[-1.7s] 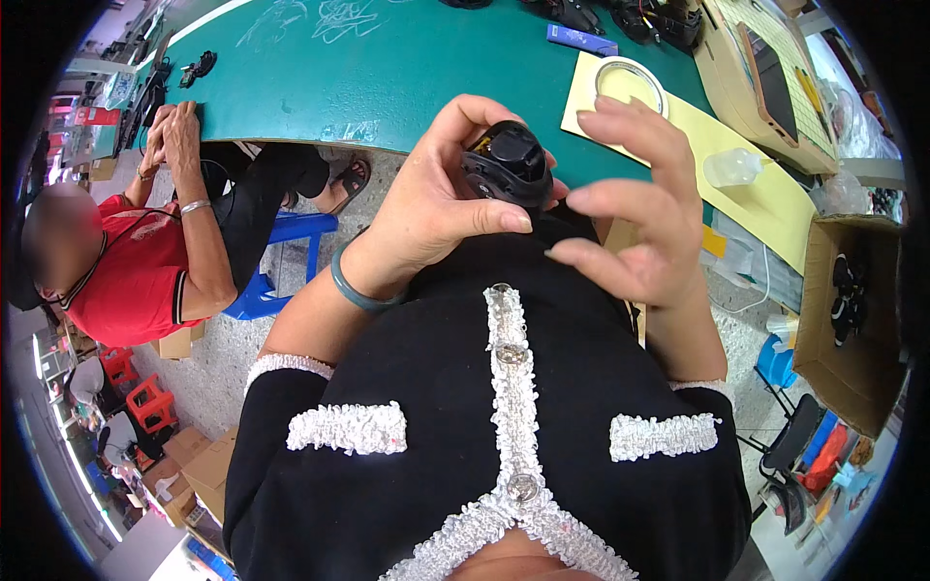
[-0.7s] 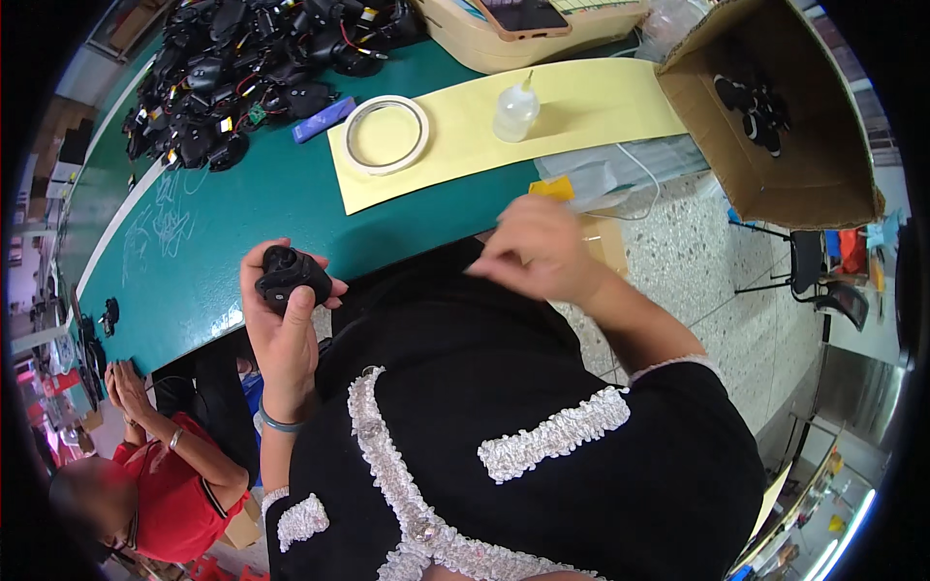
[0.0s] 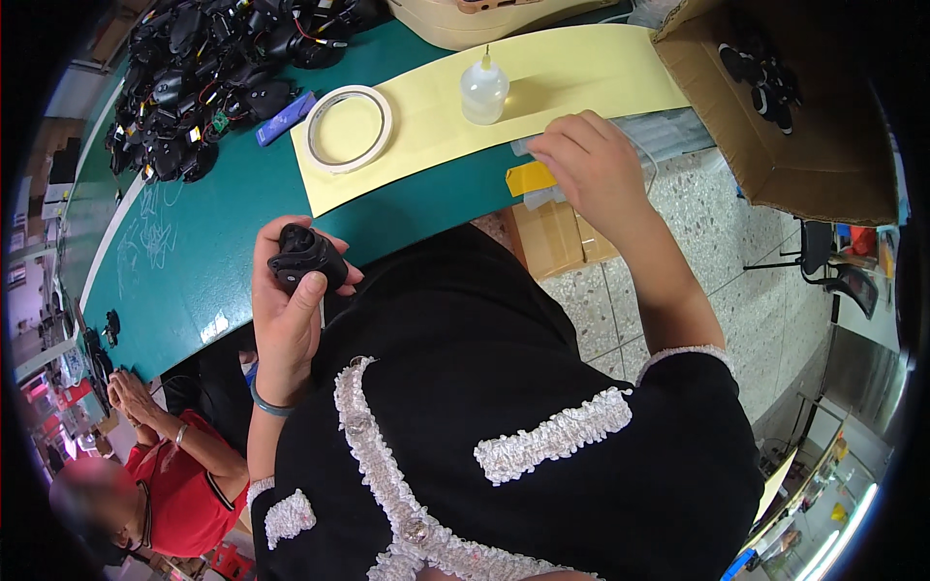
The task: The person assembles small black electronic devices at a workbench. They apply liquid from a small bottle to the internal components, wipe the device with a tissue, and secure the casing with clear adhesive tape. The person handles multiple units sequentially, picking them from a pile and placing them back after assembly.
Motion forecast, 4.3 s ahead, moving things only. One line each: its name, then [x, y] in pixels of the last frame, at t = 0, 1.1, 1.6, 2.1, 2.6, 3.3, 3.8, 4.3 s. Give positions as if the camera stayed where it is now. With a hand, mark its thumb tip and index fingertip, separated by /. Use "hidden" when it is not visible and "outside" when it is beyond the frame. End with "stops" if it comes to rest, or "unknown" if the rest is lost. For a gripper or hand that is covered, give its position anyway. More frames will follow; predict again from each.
black electronic device: [308, 257] [350, 245] [347, 274] [337, 275] [341, 277] [348, 276] [347, 283] [348, 272]
small translucent plastic strip: [526, 145] [518, 159] [421, 247] [374, 286] [376, 281] [385, 283] [389, 273] [384, 264]
left hand: [318, 272]/[305, 219] [367, 259]/[349, 211] [377, 307]/[353, 227] [369, 312]/[350, 227] [373, 309]/[355, 226] [386, 310]/[359, 230] [383, 320]/[364, 233] [396, 305]/[347, 232]
right hand: [547, 157]/[544, 143] [523, 150]/[525, 143] [432, 248]/[431, 234] [408, 272]/[380, 270] [414, 277]/[387, 270] [422, 277]/[392, 274] [424, 270]/[401, 265] [418, 263]/[396, 255]

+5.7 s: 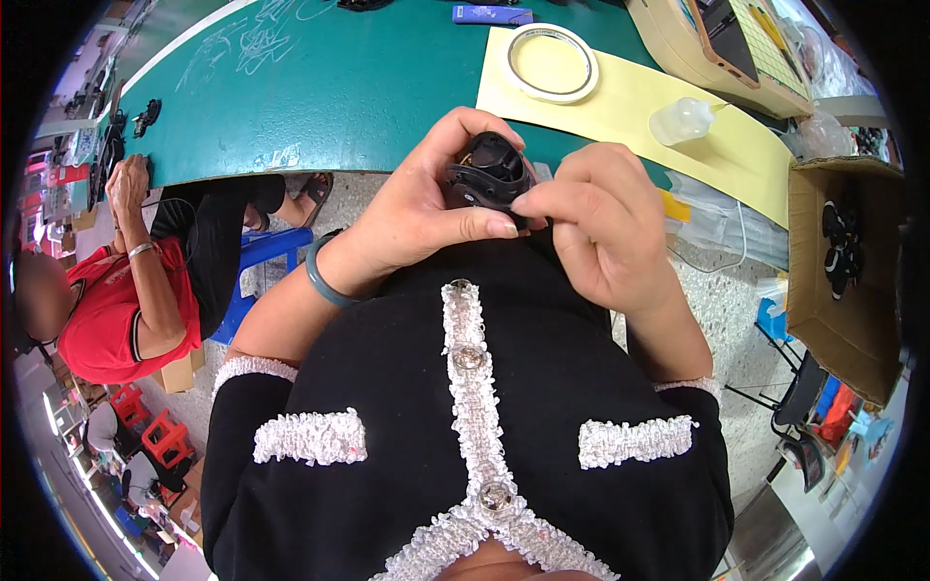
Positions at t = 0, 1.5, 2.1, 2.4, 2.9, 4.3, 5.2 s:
black electronic device: [490, 174] [491, 206] [488, 228] [484, 226] [469, 212] [473, 196] [468, 162]
small translucent plastic strip: [539, 173] hidden hidden hidden hidden hidden [681, 184]
left hand: [520, 234]/[517, 140] [510, 253]/[525, 170] [491, 263]/[525, 195] [503, 259]/[519, 191] [472, 266]/[512, 160] [503, 224]/[485, 153] [503, 201]/[479, 125]
right hand: [558, 213]/[536, 205] [552, 227]/[565, 204] [536, 232]/[518, 202] [528, 225]/[518, 202] [577, 221]/[571, 196] [510, 234]/[531, 178] [674, 217]/[695, 203]

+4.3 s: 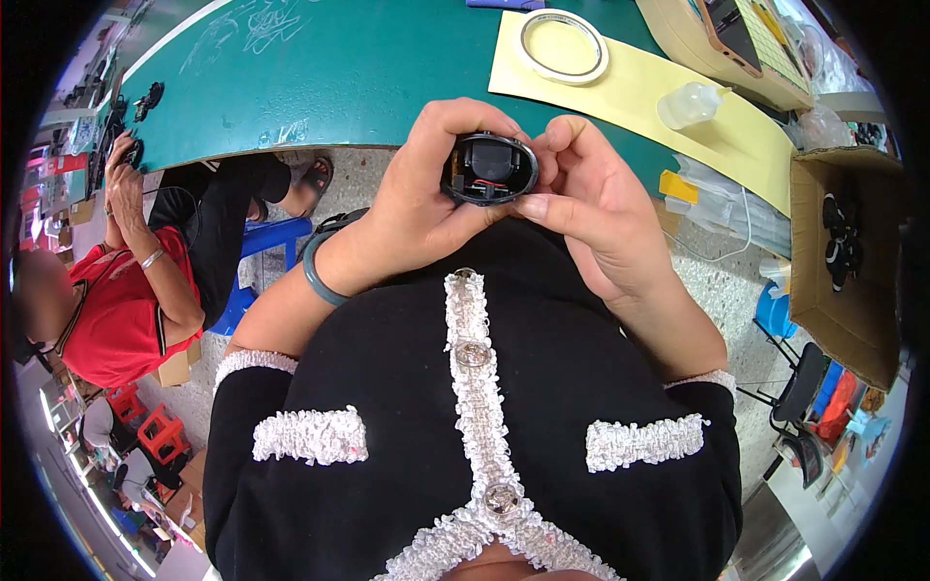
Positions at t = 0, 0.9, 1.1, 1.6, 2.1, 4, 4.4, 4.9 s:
black electronic device: [488, 168] [483, 136] [502, 147] [534, 150] [529, 140] outside outside [371, 78]
small translucent plastic strip: hidden [687, 169] [677, 183] [653, 216] [660, 181] hidden hidden hidden
beige soft tissue pack: hidden hidden hidden hidden hidden hidden [488, 15] [426, 103]
left hand: [516, 200]/[503, 124] [518, 175]/[494, 101] [535, 194]/[515, 116] [557, 193]/[553, 127] [552, 177]/[548, 121] outside outside [379, 88]/[391, 50]
right hand: [527, 204]/[548, 151] [681, 201]/[701, 188] [661, 194]/[679, 167] [661, 210]/[667, 209] [663, 193]/[667, 193] unknown

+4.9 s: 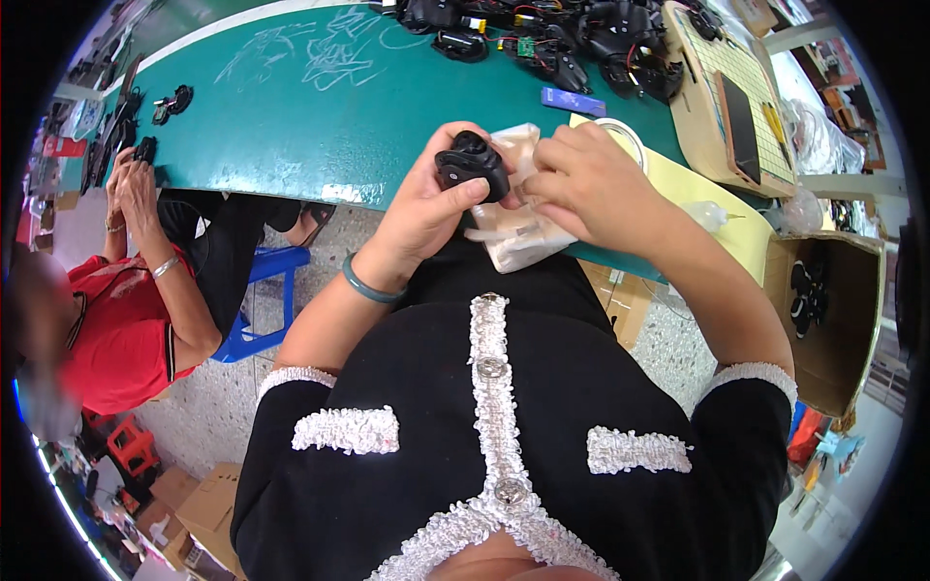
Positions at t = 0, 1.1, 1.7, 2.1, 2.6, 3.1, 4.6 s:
black electronic device: [471, 167] [461, 173] [461, 171] [478, 177] [484, 179] [511, 203] [583, 274]
beige soft tissue pack: [517, 203] [513, 194] [524, 172] [545, 163] [540, 167] [556, 183] [556, 183]
white tissue: hidden hidden [524, 166] [593, 108] [659, 109] [642, 296] [630, 260]
left hand: [486, 185]/[487, 139] [474, 192]/[480, 146] [474, 191]/[474, 142] [502, 200]/[493, 151] [511, 205]/[498, 155] [548, 248]/[523, 156] [608, 325]/[601, 229]
right hand: [550, 207]/[543, 196] [541, 194]/[541, 188] [561, 177]/[558, 166] [672, 117]/[655, 104] [724, 142]/[722, 117] [636, 286]/[670, 277] [593, 309]/[624, 288]

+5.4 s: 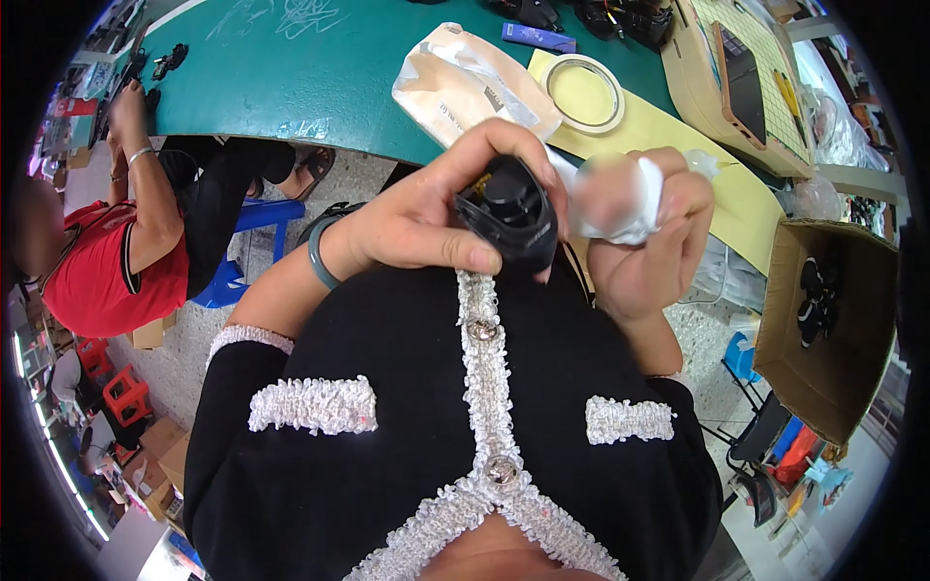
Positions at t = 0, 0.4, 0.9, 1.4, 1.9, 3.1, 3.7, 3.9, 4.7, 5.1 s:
black electronic device: [507, 212] [501, 201] [496, 195] [497, 186] [506, 190] [507, 201] [507, 196] [504, 170] [397, 108] [393, 83]
small translucent plastic strip: hidden [563, 250] [548, 235] [561, 210] [575, 183] hidden hidden hidden hidden hidden
beige soft tissue pack: [472, 90] [472, 90] [472, 90] [472, 90] [472, 90] [472, 90] [472, 90] [472, 90] [486, 103] hidden
white tissue: [618, 200] [594, 201] [601, 176] [553, 184] [541, 253] [575, 205] [588, 199] [667, 238] [572, 163] hidden
left hand: [491, 286]/[540, 174] [503, 271]/[527, 160] [509, 259]/[522, 162] [509, 245]/[523, 149] [515, 252]/[529, 153] [517, 271]/[532, 162] [516, 253]/[526, 153] [515, 213]/[531, 123] [426, 127]/[417, 68] [417, 96]/[400, 49]
right hand: [668, 221]/[649, 208] [617, 211]/[615, 196] [587, 185]/[596, 159] [534, 206]/[552, 177] [553, 271]/[567, 245] [534, 238]/[556, 228] [588, 208]/[601, 204] [713, 221]/[709, 216] [536, 163]/[545, 144] unknown

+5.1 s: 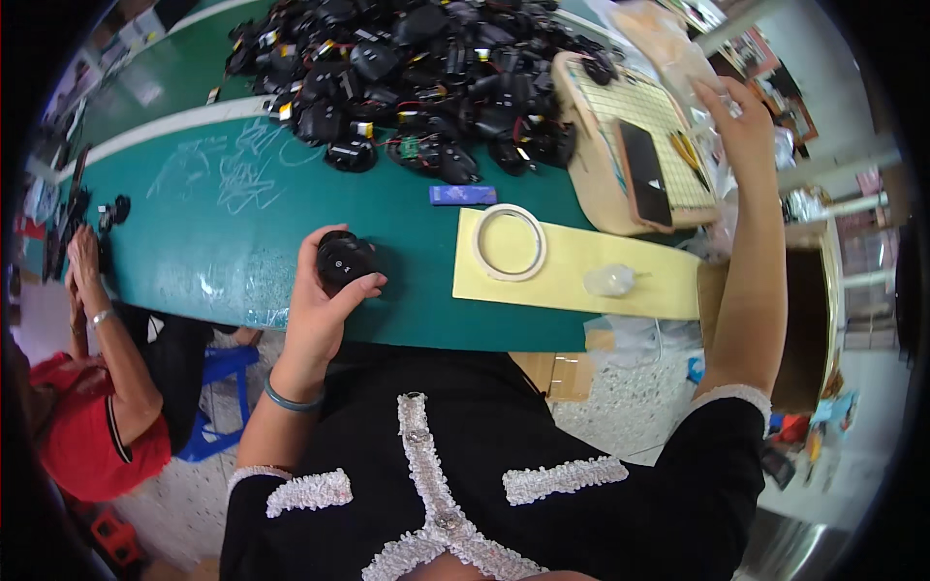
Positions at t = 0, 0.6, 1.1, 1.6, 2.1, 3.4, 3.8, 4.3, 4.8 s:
black electronic device: [347, 263] [355, 251] [339, 241] [392, 288] [464, 344] [402, 326] [409, 335] [402, 345] [410, 317]
beige soft tissue pack: [661, 41] [608, 37] hidden hidden hidden hidden hidden hidden hidden
white tissue: [731, 105] [747, 216] [744, 294] [689, 262] [683, 286] stops
white tape roll: [509, 243] [509, 243] [509, 243] [509, 243] [509, 243] [512, 248] [499, 305] [460, 333] [454, 319]
left hand: [372, 276]/[347, 224] [380, 279]/[352, 213] [328, 231]/[341, 201] [358, 262]/[412, 242] [460, 378]/[460, 292] [395, 327]/[406, 298] [421, 344]/[419, 306] [422, 358]/[417, 320] [411, 318]/[413, 292]
right hand: [706, 97]/[715, 89] [740, 85]/[732, 76] [768, 306]/[785, 297] [681, 258]/[699, 240] [462, 385]/[487, 337] [504, 300]/[516, 272] [499, 325]/[497, 301] [486, 352]/[476, 340] [465, 340]/[470, 315]

